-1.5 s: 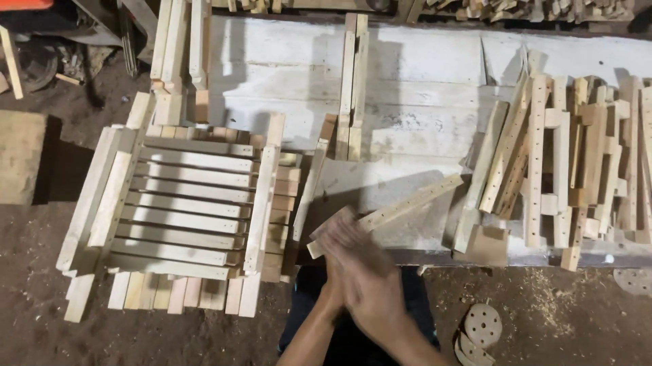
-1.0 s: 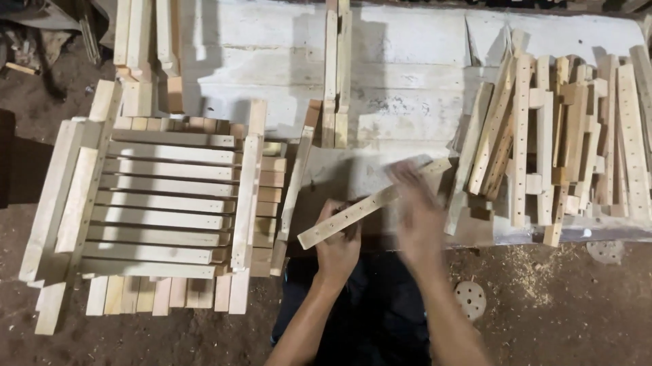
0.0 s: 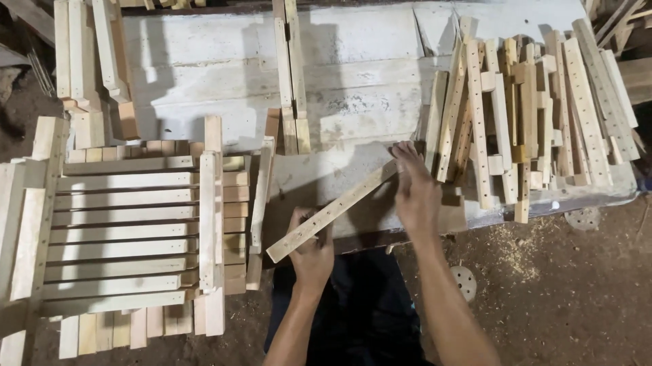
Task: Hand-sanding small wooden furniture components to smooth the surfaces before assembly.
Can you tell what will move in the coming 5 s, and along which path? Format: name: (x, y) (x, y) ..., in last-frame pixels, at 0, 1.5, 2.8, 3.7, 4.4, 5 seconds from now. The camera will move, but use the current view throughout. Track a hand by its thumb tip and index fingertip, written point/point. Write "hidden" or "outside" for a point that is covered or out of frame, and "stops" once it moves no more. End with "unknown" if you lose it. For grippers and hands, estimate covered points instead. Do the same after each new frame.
small piece of sandpaper: (404, 150) (403, 155) (377, 160) (370, 169) (372, 167) (393, 155)
left hand: (331, 210)/(325, 220) (321, 214)/(319, 223) (329, 218)/(308, 193) (331, 220)/(304, 194) (333, 222)/(307, 194) (335, 221)/(311, 196)
right hand: (404, 172)/(392, 150) (404, 175)/(390, 156) (380, 185)/(366, 166) (385, 186)/(373, 172) (378, 179)/(369, 166) (393, 164)/(389, 156)

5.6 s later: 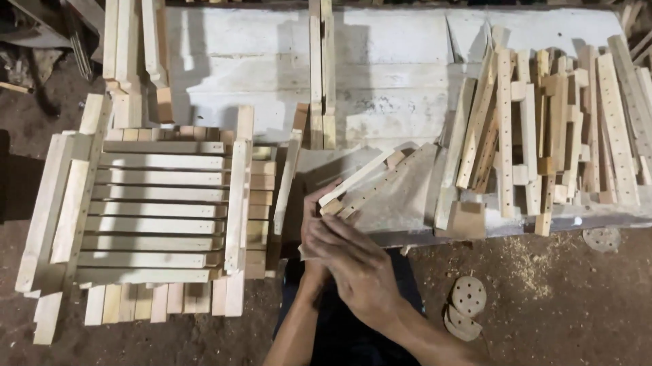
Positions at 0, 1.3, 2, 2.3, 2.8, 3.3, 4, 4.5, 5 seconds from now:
small piece of sandpaper: (314, 242) (374, 169) (395, 155) (376, 159) (388, 155) (327, 208) (346, 203) (347, 214) (413, 163)
right hand: (323, 255)/(308, 237) (367, 180)/(358, 174) (398, 168)/(381, 153) (379, 173)/(363, 164) (393, 160)/(384, 157) (338, 223)/(325, 214) (358, 217)/(342, 209) (363, 226)/(352, 222) (418, 173)/(411, 165)

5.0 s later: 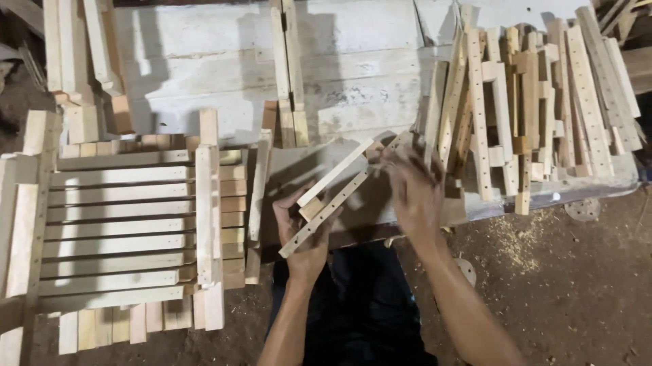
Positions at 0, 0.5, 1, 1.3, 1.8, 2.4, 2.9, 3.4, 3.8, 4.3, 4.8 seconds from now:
small piece of sandpaper: (388, 156) (373, 165) (407, 142) (403, 152) (370, 180) (354, 203) (352, 200) (351, 200) (370, 186) stops
left hand: (334, 216)/(305, 193) (335, 214)/(303, 191) (331, 210)/(302, 181) (330, 209)/(303, 182) (336, 212)/(313, 185) (328, 209)/(326, 193) stops
right hand: (394, 166)/(386, 158) (392, 181)/(382, 174) (425, 157)/(415, 149) (416, 171)/(408, 165) (374, 200)/(366, 194) (349, 211)/(348, 221) (349, 212)/(346, 221) (346, 212)/(341, 218) (369, 201)/(361, 196) (367, 201)/(360, 199) (376, 198)/(362, 196)

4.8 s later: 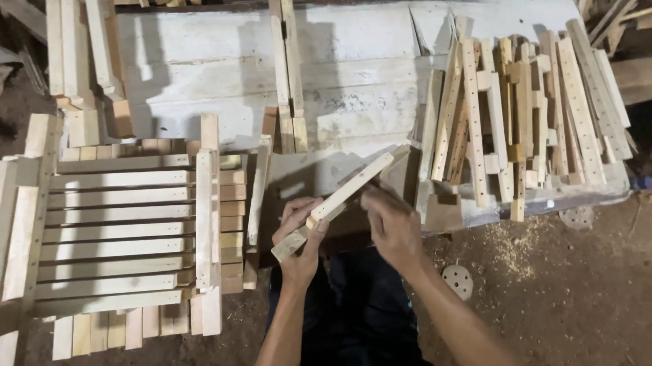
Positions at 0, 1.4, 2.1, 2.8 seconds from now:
wooden rail assembly with drilled holes and spacer blocks: (343, 194) (340, 195) (331, 197) (322, 97)
small piece of sandpaper: (370, 189) (398, 153) (363, 224) hidden
left hand: (327, 218)/(321, 201) (318, 216)/(314, 199) (313, 236)/(314, 211) (337, 183)/(322, 143)
right hand: (373, 202)/(358, 200) (402, 165)/(390, 157) (365, 187)/(350, 191) (323, 83)/(323, 83)

